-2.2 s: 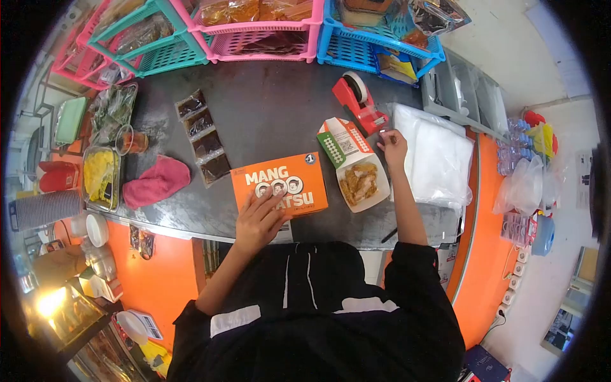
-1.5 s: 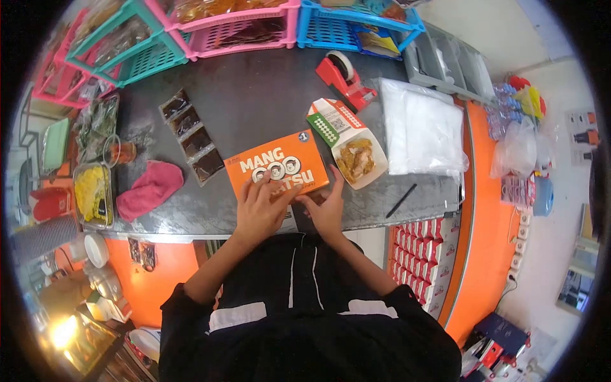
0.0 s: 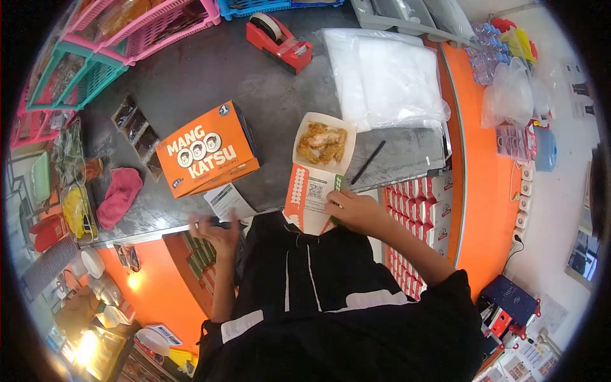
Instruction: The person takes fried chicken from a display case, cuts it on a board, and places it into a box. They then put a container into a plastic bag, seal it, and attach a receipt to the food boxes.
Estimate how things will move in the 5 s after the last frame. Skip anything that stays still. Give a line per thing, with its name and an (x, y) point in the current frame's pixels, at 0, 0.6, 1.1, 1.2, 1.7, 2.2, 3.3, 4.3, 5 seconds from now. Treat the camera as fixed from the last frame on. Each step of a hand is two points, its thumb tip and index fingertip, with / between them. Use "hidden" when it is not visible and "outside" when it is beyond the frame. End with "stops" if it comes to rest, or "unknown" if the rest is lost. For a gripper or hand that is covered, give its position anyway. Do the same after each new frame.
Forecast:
white fried chicken box: (319, 170) (326, 164) (319, 168) (319, 167) (316, 173) (309, 166) (283, 233) (210, 138) (201, 150)
white paper receipt: (229, 203) (229, 203) (229, 203) (229, 203) (229, 203) (229, 203) (229, 203) (222, 205) (182, 159)
left hand: (232, 207)/(209, 202) (308, 201)/(301, 185) (307, 165)/(303, 156) (302, 161)/(302, 154) (329, 146)/(327, 138) (295, 153)/(277, 147) (276, 251)/(271, 239) (229, 210)/(199, 212) (182, 165)/(168, 145)
right hand: (336, 215)/(331, 210) (368, 193)/(369, 182) (340, 157)/(342, 144) (340, 158)/(343, 142) (331, 160)/(338, 147) (330, 159)/(328, 148) (284, 136)/(290, 139) (187, 136)/(175, 105) (214, 100)/(205, 71)

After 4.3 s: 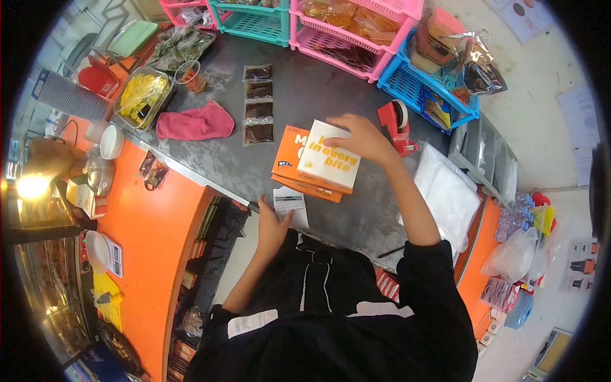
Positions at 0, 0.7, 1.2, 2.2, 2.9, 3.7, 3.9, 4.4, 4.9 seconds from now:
white fried chicken box: (329, 157) (325, 160) (325, 160) (325, 160) (326, 159) (324, 161) (324, 161) (323, 165) (316, 164)
white paper receipt: (291, 206) (328, 157) (328, 151) (318, 151) (319, 162) (317, 162) (317, 162) (325, 137) (327, 133)
left hand: (292, 213)/(265, 196) (325, 160)/(326, 140) (332, 158)/(327, 141) (331, 166)/(311, 139) (307, 175)/(299, 147) (307, 168)/(303, 152) (305, 168)/(298, 145) (308, 155)/(305, 135) (301, 163)/(290, 143)
right hand: (329, 144)/(332, 117) (375, 144)/(379, 122) (412, 146)/(410, 149) (323, 136)/(334, 131) (335, 174)/(350, 158) (336, 195)/(343, 195) (362, 152)/(362, 143) (345, 146)/(340, 137) (333, 139)/(335, 134)

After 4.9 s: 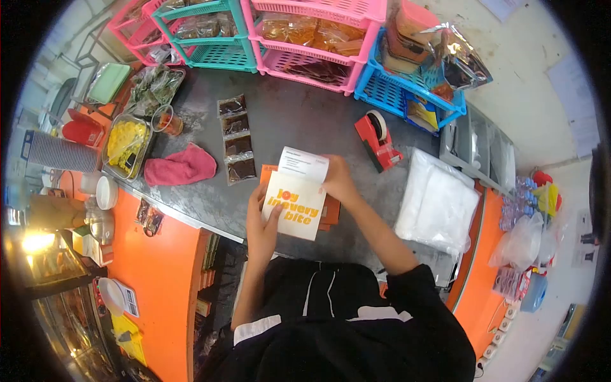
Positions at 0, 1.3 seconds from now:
white fried chicken box: (295, 203) (249, 242)
white paper receipt: (304, 165) (302, 185)
left hand: (280, 205)/(266, 186) (225, 249)/(228, 226)
right hand: (310, 173)/(311, 166) (304, 182)/(300, 175)

